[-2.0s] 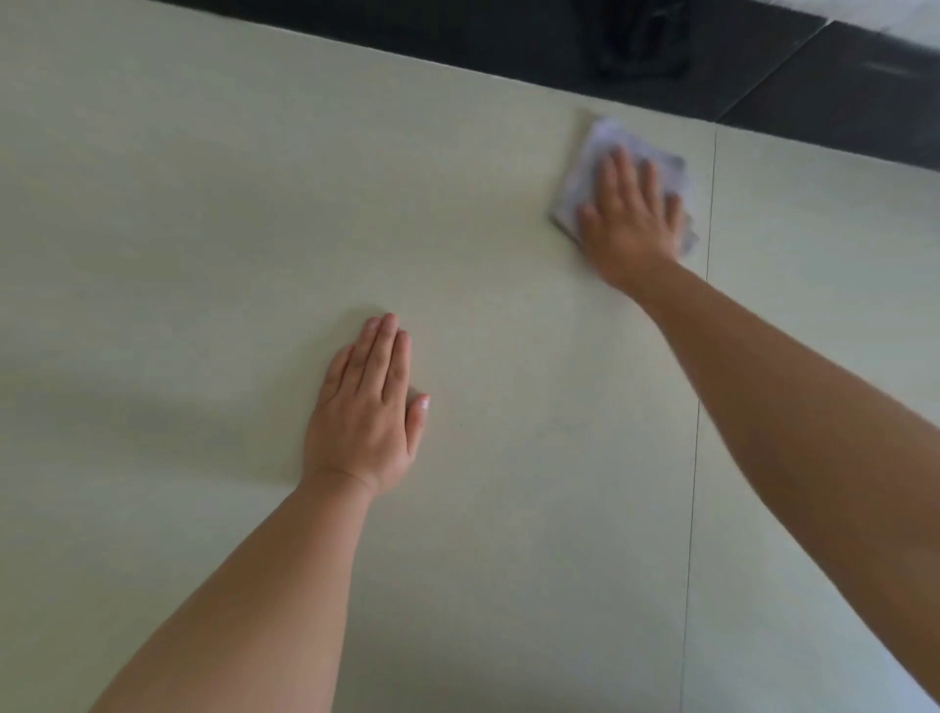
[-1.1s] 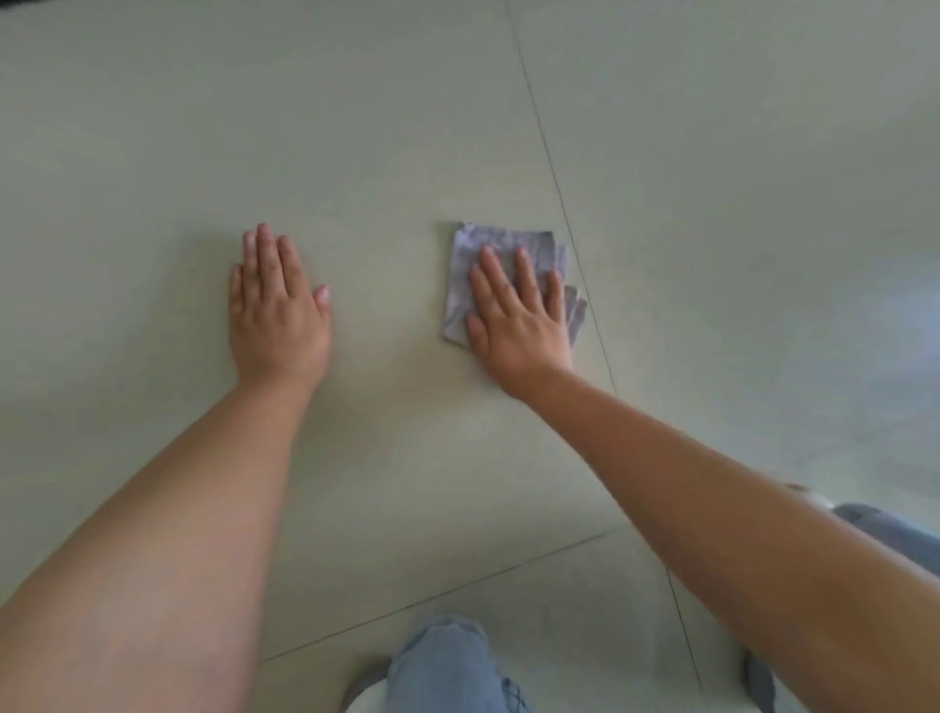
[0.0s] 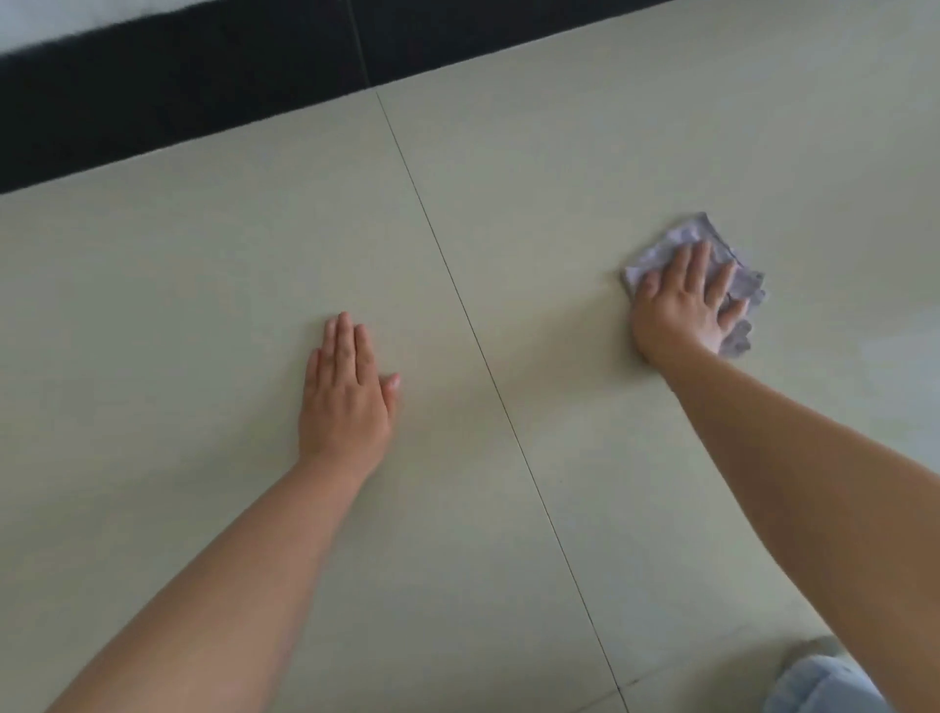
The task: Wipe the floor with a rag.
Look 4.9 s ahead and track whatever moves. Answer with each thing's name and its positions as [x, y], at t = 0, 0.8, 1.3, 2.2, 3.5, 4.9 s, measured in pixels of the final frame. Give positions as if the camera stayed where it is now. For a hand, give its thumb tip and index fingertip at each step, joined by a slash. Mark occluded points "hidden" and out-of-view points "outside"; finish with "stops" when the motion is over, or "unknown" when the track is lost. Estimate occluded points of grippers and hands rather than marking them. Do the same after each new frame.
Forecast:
folded gray-purple rag: [695, 282] [451, 211] [562, 139] [682, 490] [629, 528] [759, 260]
left hand: [390, 374]/[349, 348] [379, 373]/[348, 339] [378, 373]/[347, 336] [374, 363]/[348, 307] [498, 515]/[446, 491] [582, 276]/[532, 284]
right hand: [655, 272]/[690, 240] [410, 220]/[417, 178] [527, 145]/[549, 109] [635, 502]/[673, 453] [656, 585]/[608, 554] [731, 292]/[708, 279]

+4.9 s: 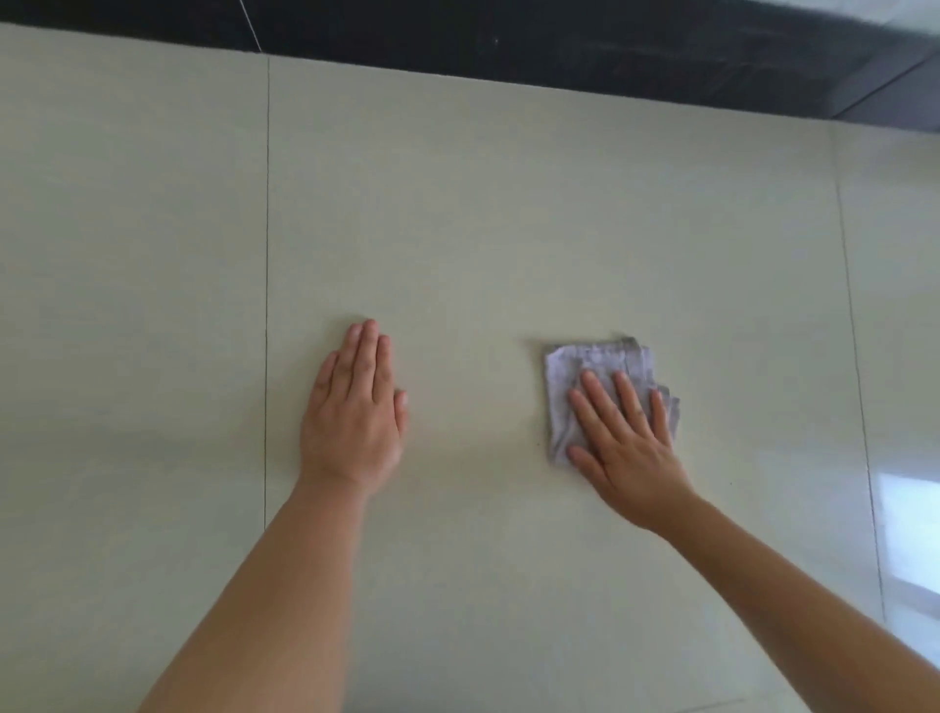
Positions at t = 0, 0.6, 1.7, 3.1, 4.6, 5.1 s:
folded gray-purple rag: [607, 403] [548, 434] [873, 468] [784, 216] outside outside
left hand: [401, 362]/[371, 341] [392, 390]/[360, 355] [607, 364]/[599, 307] [578, 322]/[548, 286] [753, 405]/[754, 340] [760, 343]/[735, 297]
right hand: [561, 428]/[564, 397] [515, 458]/[514, 428] [830, 455]/[861, 432] [749, 221]/[769, 191] [914, 540]/[924, 516] outside/[911, 453]

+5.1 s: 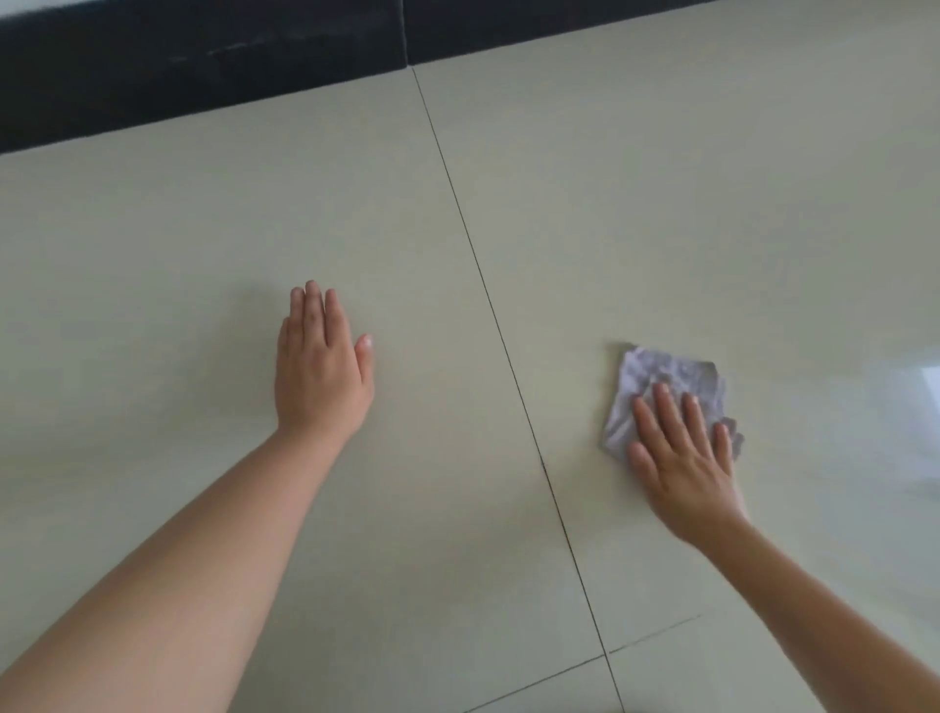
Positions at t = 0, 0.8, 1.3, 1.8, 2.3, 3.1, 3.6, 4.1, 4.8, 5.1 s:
folded gray-purple rag: [670, 412] [617, 162] [628, 393] [767, 512] [658, 372] [746, 345] [611, 200] [730, 438] [841, 206] [927, 361]
left hand: [356, 332]/[318, 291] [369, 339]/[333, 322] [373, 339]/[329, 322] [542, 362]/[514, 305] [537, 320]/[485, 279] [520, 315]/[491, 272] [518, 319]/[484, 283] [531, 322]/[490, 301] [627, 317]/[590, 294] [676, 260]/[625, 228]
right hand: [626, 432]/[625, 391] [580, 185]/[593, 152] [593, 436]/[570, 395] [748, 534]/[726, 523] [620, 396]/[609, 367] [702, 361]/[694, 350] [575, 229]/[567, 194] [726, 450]/[696, 440] [797, 225]/[800, 194] [899, 386]/[855, 370]

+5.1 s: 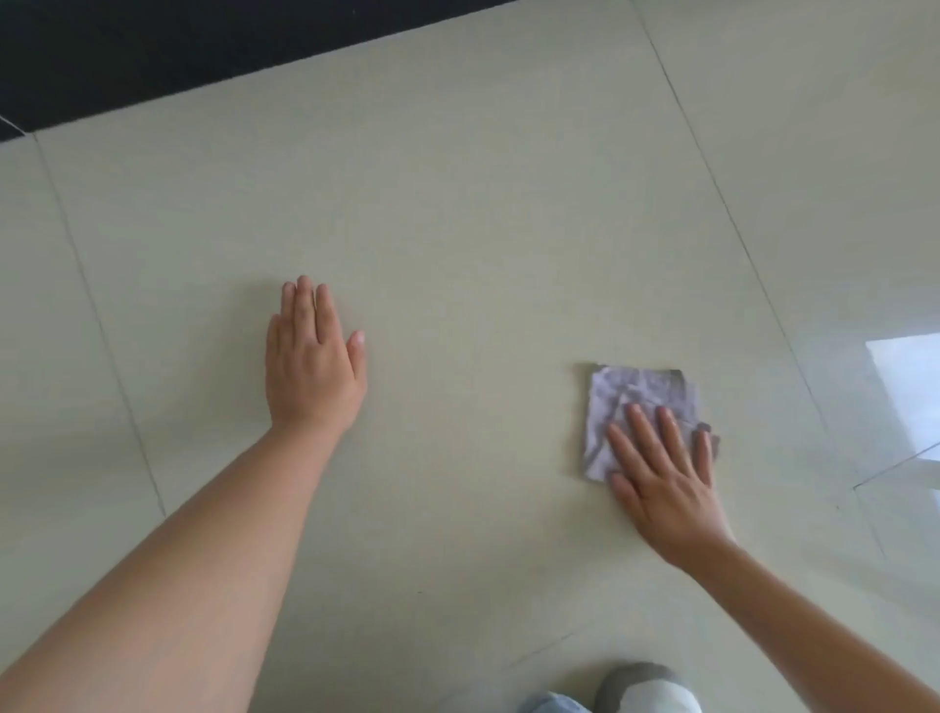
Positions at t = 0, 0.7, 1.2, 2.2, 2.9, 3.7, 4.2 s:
folded gray-purple rag: [646, 423] [683, 327] [447, 189] [786, 486] [737, 409] hidden hidden
left hand: [352, 337]/[309, 298] [391, 321]/[346, 297] [389, 320]/[347, 298] [563, 392]/[534, 329] [607, 322]/[603, 254] unknown
right hand: [601, 461]/[599, 427] [639, 348]/[640, 331] [413, 228]/[402, 189] [754, 500]/[735, 462] [803, 354]/[768, 357] unknown

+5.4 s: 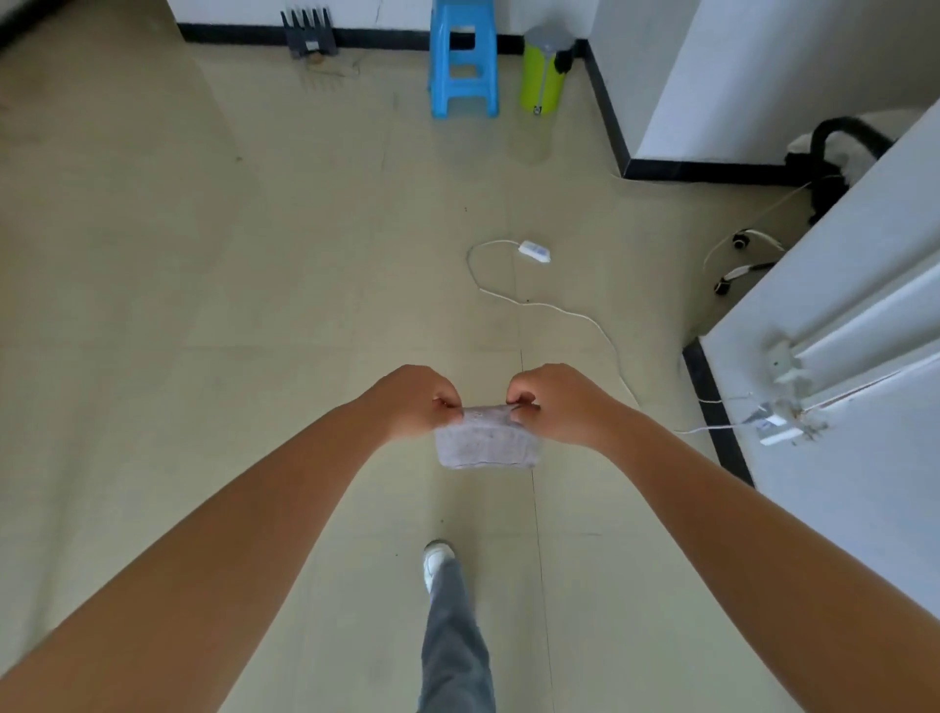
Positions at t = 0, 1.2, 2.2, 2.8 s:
folded gray-purple rag: [488, 438] outside outside outside
left hand: [458, 406]/[456, 414] outside outside outside/[446, 6]
right hand: [513, 400]/[506, 401] outside outside [466, 0]/[470, 8]

